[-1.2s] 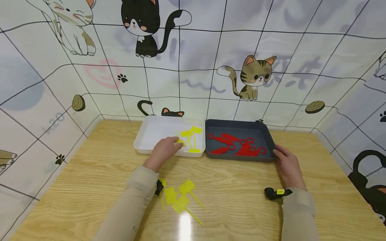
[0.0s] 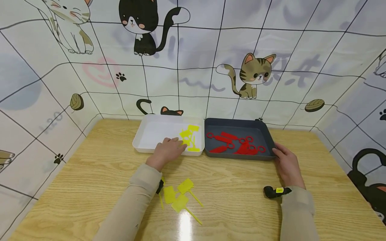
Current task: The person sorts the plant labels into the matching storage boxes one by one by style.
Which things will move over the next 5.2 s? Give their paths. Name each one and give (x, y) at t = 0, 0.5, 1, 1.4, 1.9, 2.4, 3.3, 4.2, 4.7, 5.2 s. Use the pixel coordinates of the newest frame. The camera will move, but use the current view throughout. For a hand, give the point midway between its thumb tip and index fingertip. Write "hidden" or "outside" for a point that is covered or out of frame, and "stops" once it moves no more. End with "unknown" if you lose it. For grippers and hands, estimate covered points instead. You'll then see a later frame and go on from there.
left hand: (187, 144) (187, 145) (187, 143) (185, 141) (186, 153) (187, 173) (178, 191) (191, 183) (190, 187) (192, 184)

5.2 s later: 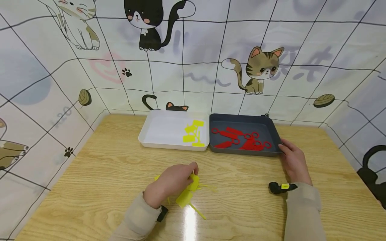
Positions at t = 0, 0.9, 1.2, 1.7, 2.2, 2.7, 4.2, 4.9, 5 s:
yellow T-shaped plant label: (195, 183) (194, 176) (195, 173) (189, 151) (182, 140) (180, 138) (177, 136) stops
left hand: (196, 178) (196, 173) (195, 170) (188, 152) (182, 146) (182, 142) stops

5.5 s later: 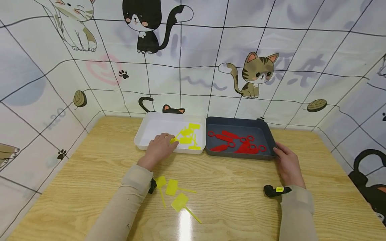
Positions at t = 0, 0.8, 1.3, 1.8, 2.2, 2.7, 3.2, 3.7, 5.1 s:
left hand: (178, 141) (182, 141) (180, 148) (169, 163) (170, 178) (174, 187) (174, 188) (173, 188) (175, 181)

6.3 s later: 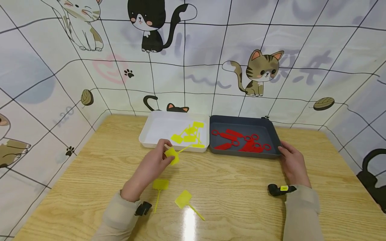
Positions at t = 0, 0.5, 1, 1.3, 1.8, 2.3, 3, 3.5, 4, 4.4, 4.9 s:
yellow T-shaped plant label: (173, 156) (173, 156) (170, 142) (168, 137) (172, 131) (174, 131) stops
left hand: (175, 153) (176, 156) (172, 142) (171, 137) (175, 132) (181, 132) (182, 134) (181, 135) (181, 135) (181, 131) (186, 136)

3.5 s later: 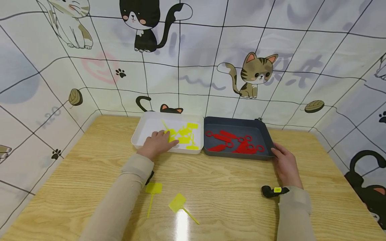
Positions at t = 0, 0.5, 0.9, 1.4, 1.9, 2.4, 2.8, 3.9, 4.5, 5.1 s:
left hand: (175, 137) (175, 137) (175, 132) (180, 138) (183, 159) (189, 182) (179, 198) (178, 201) (179, 200) (181, 192)

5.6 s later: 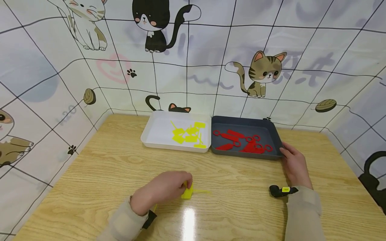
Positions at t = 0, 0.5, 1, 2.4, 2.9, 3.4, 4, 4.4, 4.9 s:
yellow T-shaped plant label: (188, 191) (186, 179) (181, 163) (163, 135) (161, 135) (164, 138) (168, 140) (164, 138) (165, 137)
left hand: (188, 188) (188, 177) (183, 166) (167, 145) (166, 145) (167, 145) stops

